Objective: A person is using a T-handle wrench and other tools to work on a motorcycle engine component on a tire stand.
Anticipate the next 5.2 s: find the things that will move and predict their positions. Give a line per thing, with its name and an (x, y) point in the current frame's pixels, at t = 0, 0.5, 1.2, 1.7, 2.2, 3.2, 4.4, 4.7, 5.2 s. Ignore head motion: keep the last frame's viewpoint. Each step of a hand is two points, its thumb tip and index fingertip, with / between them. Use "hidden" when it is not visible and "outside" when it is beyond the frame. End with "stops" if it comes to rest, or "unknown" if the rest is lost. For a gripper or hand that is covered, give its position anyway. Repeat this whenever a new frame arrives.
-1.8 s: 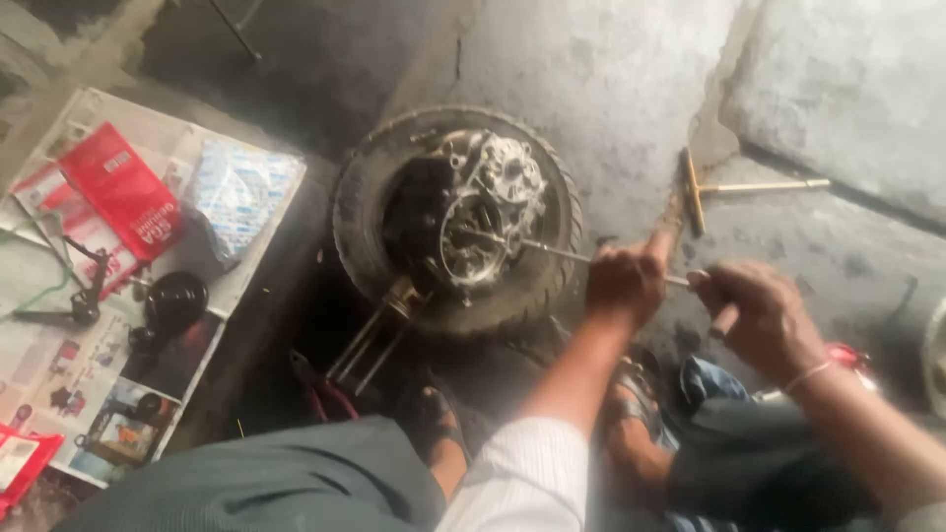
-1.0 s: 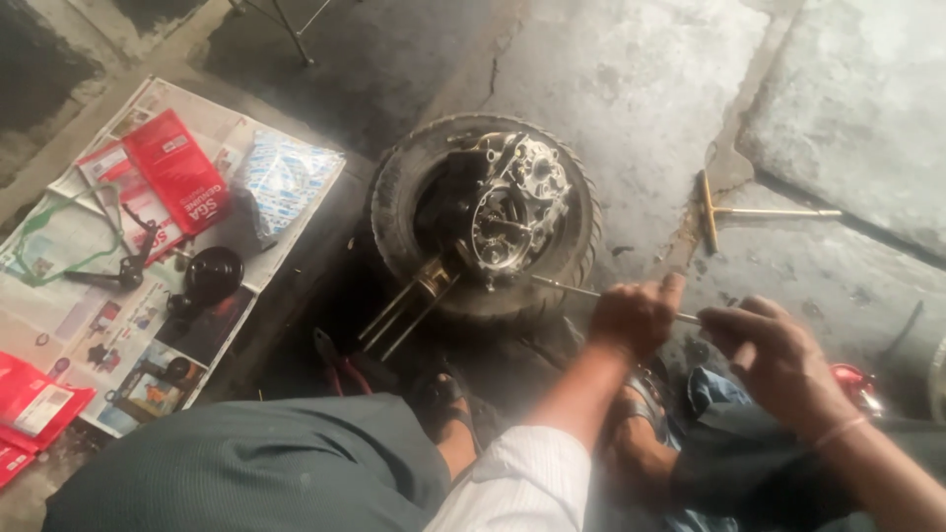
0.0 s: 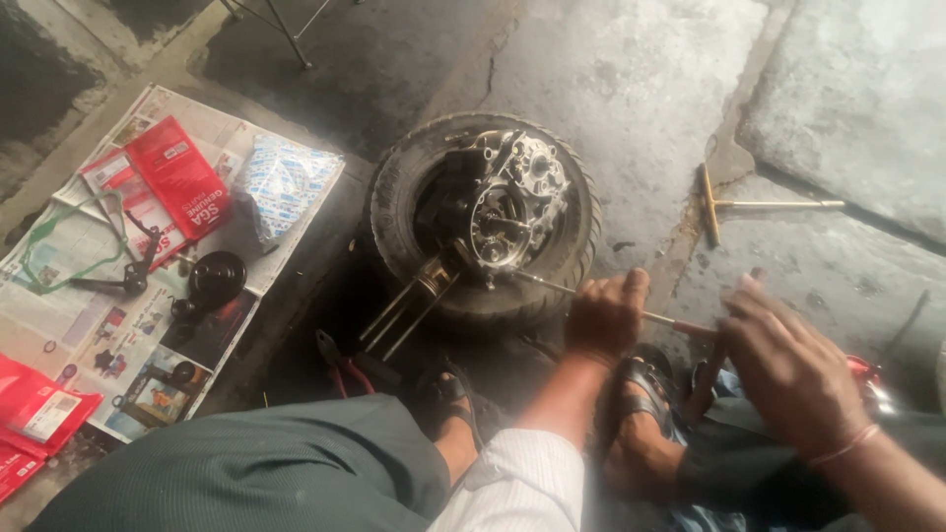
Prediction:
red-handled T-wrench: (645, 315) (643, 324) (635, 315) (636, 310) (646, 311) (642, 311) (638, 323) (656, 335) (642, 336)
left hand: (636, 283)/(636, 280) (633, 297)/(637, 293) (664, 299)/(661, 294) (654, 288)/(652, 283) (582, 291)/(577, 248) (439, 325)/(397, 304) (443, 329)/(408, 300) (497, 310)/(408, 232) (499, 297)/(483, 286)
right hand: (738, 336)/(725, 315) (776, 372)/(784, 354) (727, 351)/(732, 306) (767, 362)/(771, 330) (703, 332)/(657, 311) (665, 320)/(686, 337) (675, 356)/(662, 329) (688, 365)/(678, 342) (690, 383)/(665, 336)

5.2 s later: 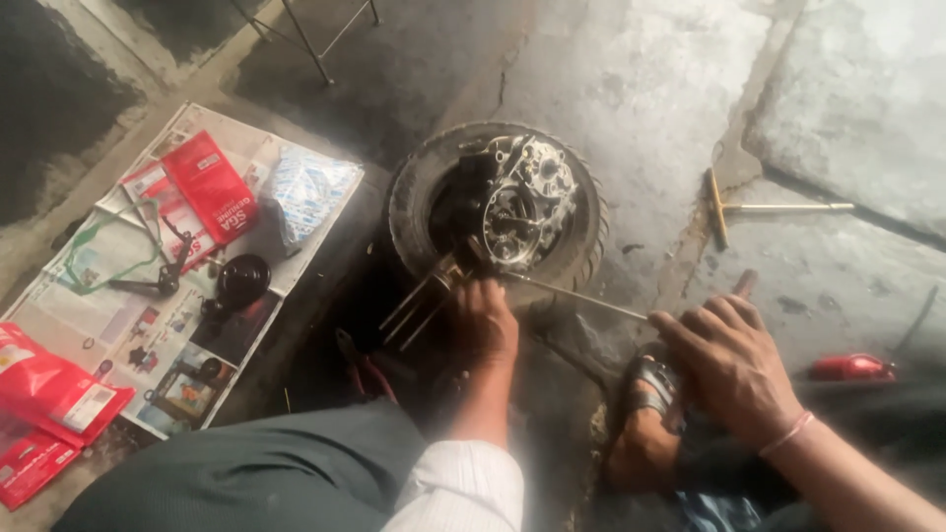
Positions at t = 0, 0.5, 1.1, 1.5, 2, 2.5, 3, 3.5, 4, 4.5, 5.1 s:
red-handled T-wrench: (633, 313) (624, 309) (621, 328) (623, 329) (609, 328) (613, 326) (621, 325) (630, 322) (651, 328) (641, 324) (635, 329)
metal engine crankcase with studs: (507, 207) (501, 210) (508, 212) (505, 211) (503, 210) (503, 214) (513, 213) (514, 211) (520, 217) (529, 207) (529, 207)
left hand: (503, 289)/(487, 278) (488, 282)/(511, 274) (494, 275)/(511, 269) (494, 279)/(509, 274) (496, 270)/(508, 266) (497, 272)/(511, 265) (495, 271)/(505, 263) (497, 273)/(510, 267) (498, 281)/(517, 284) (616, 290)/(680, 311) (665, 328)/(681, 337)
right hand: (680, 358)/(653, 312) (675, 343)/(639, 308) (646, 351)/(646, 333) (659, 338)/(669, 366) (654, 380)/(635, 326) (643, 373)/(629, 337) (653, 342)/(663, 344) (663, 329)/(676, 348) (673, 343)/(687, 344) (687, 329)/(682, 325) (678, 366)/(693, 362)

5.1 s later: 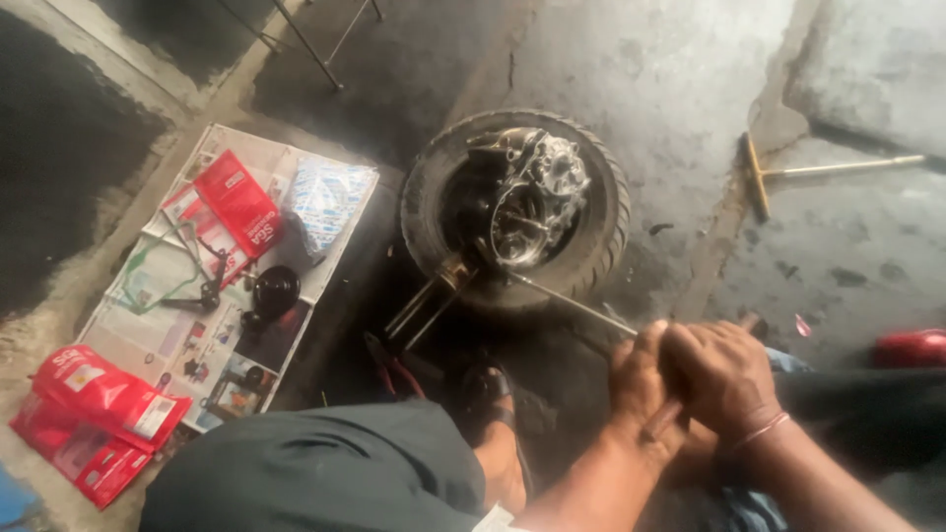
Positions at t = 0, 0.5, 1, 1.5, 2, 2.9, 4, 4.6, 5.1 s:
red-handled T-wrench: (621, 325) (619, 325) (626, 325) (626, 332) (666, 320) (636, 212) (607, 214) (617, 236) (620, 237)
left hand: (654, 322)/(673, 331) (657, 327)/(662, 331) (670, 328)/(667, 332) (665, 333)/(658, 337) (602, 281)/(615, 282) (556, 186)/(564, 185) (641, 227)/(582, 221) (668, 255)/(668, 244) (678, 263)/(666, 255)
right hand: (665, 363)/(678, 358) (663, 362)/(684, 358) (652, 377)/(700, 361) (672, 370)/(696, 365) (702, 359)/(714, 354) (705, 253)/(657, 216) (653, 248)/(653, 231) (669, 284)/(655, 258) (667, 297)/(657, 260)

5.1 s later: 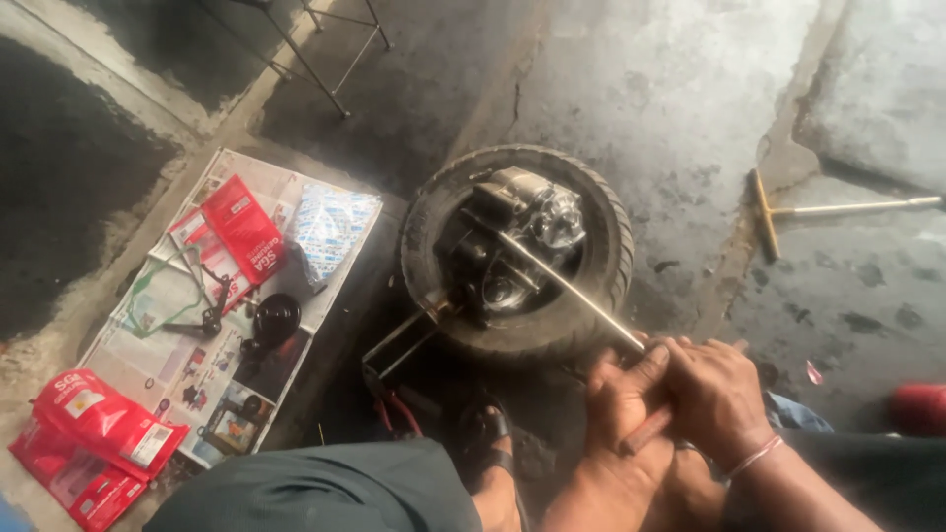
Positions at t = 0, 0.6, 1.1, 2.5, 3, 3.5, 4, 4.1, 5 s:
red-handled T-wrench: (606, 316) (604, 319) (668, 304) (649, 253) (651, 260) (652, 256) (664, 275) (658, 273) (657, 272)
left hand: (663, 352)/(652, 338) (665, 356)/(646, 342) (600, 259)/(599, 237) (686, 262)/(652, 249) (711, 278)/(679, 249) (703, 264)/(673, 251) (639, 258)/(624, 243) (633, 258)/(618, 241) (673, 248)/(637, 221)
right hand: (655, 379)/(644, 342) (637, 396)/(646, 354) (696, 352)/(707, 323) (688, 294)/(693, 283) (686, 311)/(688, 289) (703, 298)/(686, 282) (699, 309)/(695, 281) (700, 308)/(693, 284) (685, 320)/(695, 308)

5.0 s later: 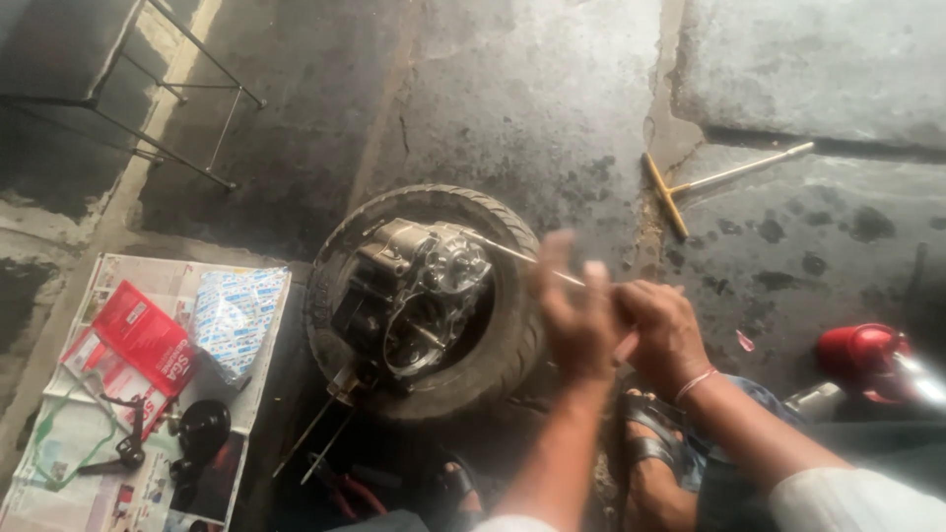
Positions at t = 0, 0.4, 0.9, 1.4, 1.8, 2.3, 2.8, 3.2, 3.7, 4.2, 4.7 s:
red-handled T-wrench: (573, 279) (584, 292) (595, 296) (595, 302) (597, 305) (600, 307) (608, 306) (598, 335) (617, 318) (533, 346) (533, 346)
metal engine crankcase with studs: (412, 296) (412, 296) (412, 296) (412, 296) (412, 296) (412, 296) (412, 296) (412, 296) (412, 340) (380, 322) (340, 293)
left hand: (573, 262)/(531, 242) (685, 291)/(682, 283) (712, 252)/(698, 274) (714, 253)/(698, 271) (721, 258)/(701, 260) (723, 246)/(715, 256) (743, 243)/(722, 244) (714, 240)/(682, 234) (344, 421)/(315, 351) (280, 403)/(280, 385) (272, 356)/(262, 361)
right hand: (611, 322)/(617, 307) (657, 301)/(642, 304) (656, 318)/(638, 321) (640, 335)/(643, 328) (622, 327)/(638, 329) (628, 329)/(640, 323) (638, 340)/(645, 345) (643, 355)/(645, 375) (632, 332)/(636, 324) (593, 373)/(595, 352) (413, 306)/(354, 251)

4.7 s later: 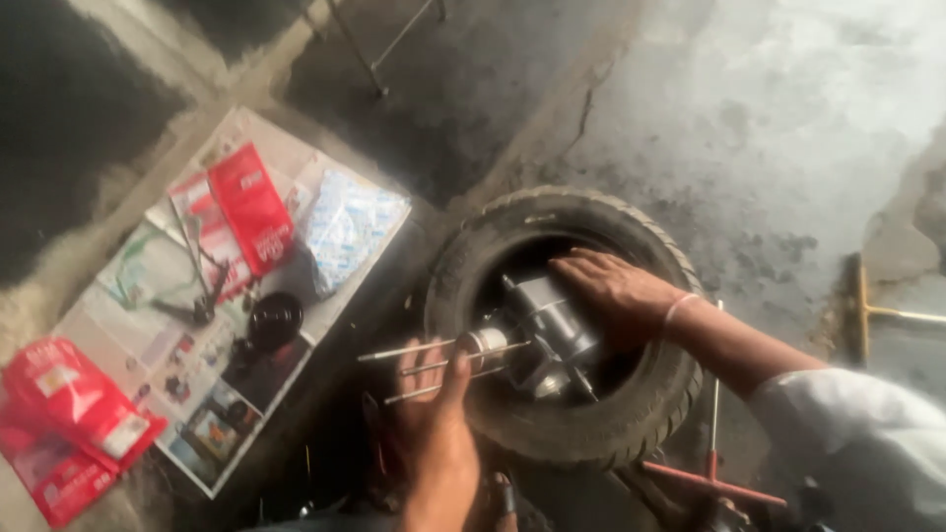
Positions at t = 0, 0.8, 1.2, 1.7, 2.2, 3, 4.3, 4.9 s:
metal engine crankcase with studs: (559, 328) (522, 316) (555, 333) (581, 389) (548, 364) (572, 350) (585, 354) (611, 336)
worn rubber tire: (562, 325) (562, 325) (542, 321) (571, 323) (578, 337) stops
left hand: (459, 363)/(421, 341) (288, 264)/(337, 272) (406, 374)/(394, 362) (431, 358)/(404, 369) (332, 373)/(387, 325) (368, 307)/(399, 312) (552, 338)/(519, 298) (586, 226)/(569, 240)
right hand: (591, 351)/(550, 259) (555, 360)/(547, 278) (609, 331)/(602, 267) (639, 436)/(635, 341) (593, 383)/(570, 304) (563, 330)/(515, 293) (756, 349)/(745, 356) (664, 351)/(638, 343)

